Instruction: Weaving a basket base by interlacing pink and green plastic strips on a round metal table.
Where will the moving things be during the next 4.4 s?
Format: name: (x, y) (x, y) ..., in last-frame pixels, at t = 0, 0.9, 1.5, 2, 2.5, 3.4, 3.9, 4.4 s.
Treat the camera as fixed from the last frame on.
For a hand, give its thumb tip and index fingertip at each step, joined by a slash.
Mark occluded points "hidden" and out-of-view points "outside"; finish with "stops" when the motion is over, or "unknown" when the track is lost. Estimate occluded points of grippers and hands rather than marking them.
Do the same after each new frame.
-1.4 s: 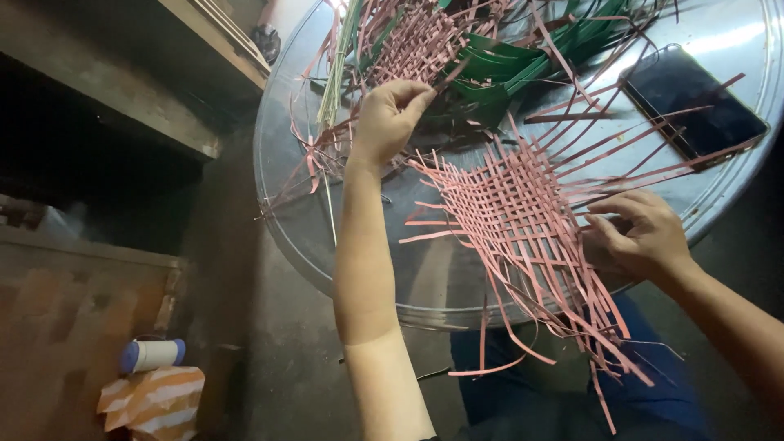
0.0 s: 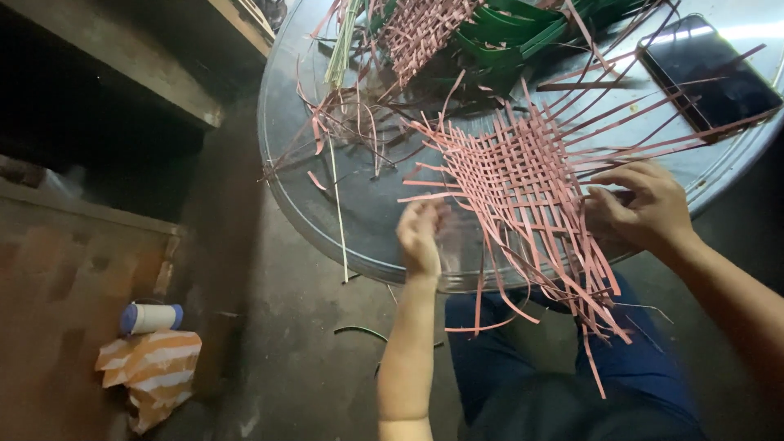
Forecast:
pink woven basket base: (514, 175) (514, 175) (514, 175) (492, 188) (487, 198) (473, 200) (479, 200) (480, 198)
long pink plastic strip: (410, 206) (329, 156) (394, 163) (485, 77) (466, 102) (441, 135) (561, 94) (449, 133)
left hand: (429, 205)/(440, 200) (333, 154)/(336, 145) (518, 197)/(524, 178) (505, 271)/(497, 259) (426, 263)/(442, 252) (473, 257)/(465, 240) (422, 265)/(421, 235) (452, 231)/(454, 200)
right hand: (594, 192)/(595, 182) (603, 187)/(608, 173) (563, 202)/(551, 190) (578, 147)/(570, 148) (678, 147)/(685, 125) (524, 176)/(520, 172) (603, 159)/(600, 155) (523, 180)/(521, 174)

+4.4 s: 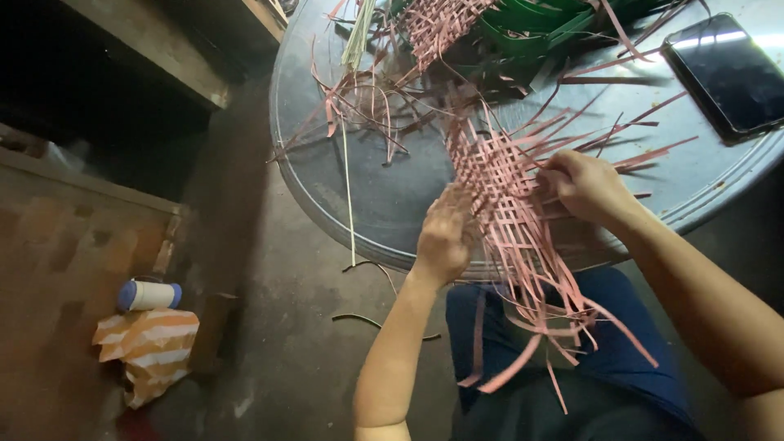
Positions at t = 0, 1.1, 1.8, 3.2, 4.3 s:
pink woven basket base: (500, 190) (523, 175) (517, 175) (501, 182) (497, 182)
long pink plastic strip: (472, 123) (493, 104) hidden hidden hidden
left hand: (469, 222)/(474, 191) (517, 220)/(523, 200) (512, 222)/(517, 195) (490, 156)/(505, 123) (486, 153)/(476, 146)
right hand: (545, 174)/(542, 169) (552, 168)/(548, 167) (650, 125)/(631, 103) (502, 201)/(507, 166) (489, 215)/(497, 175)

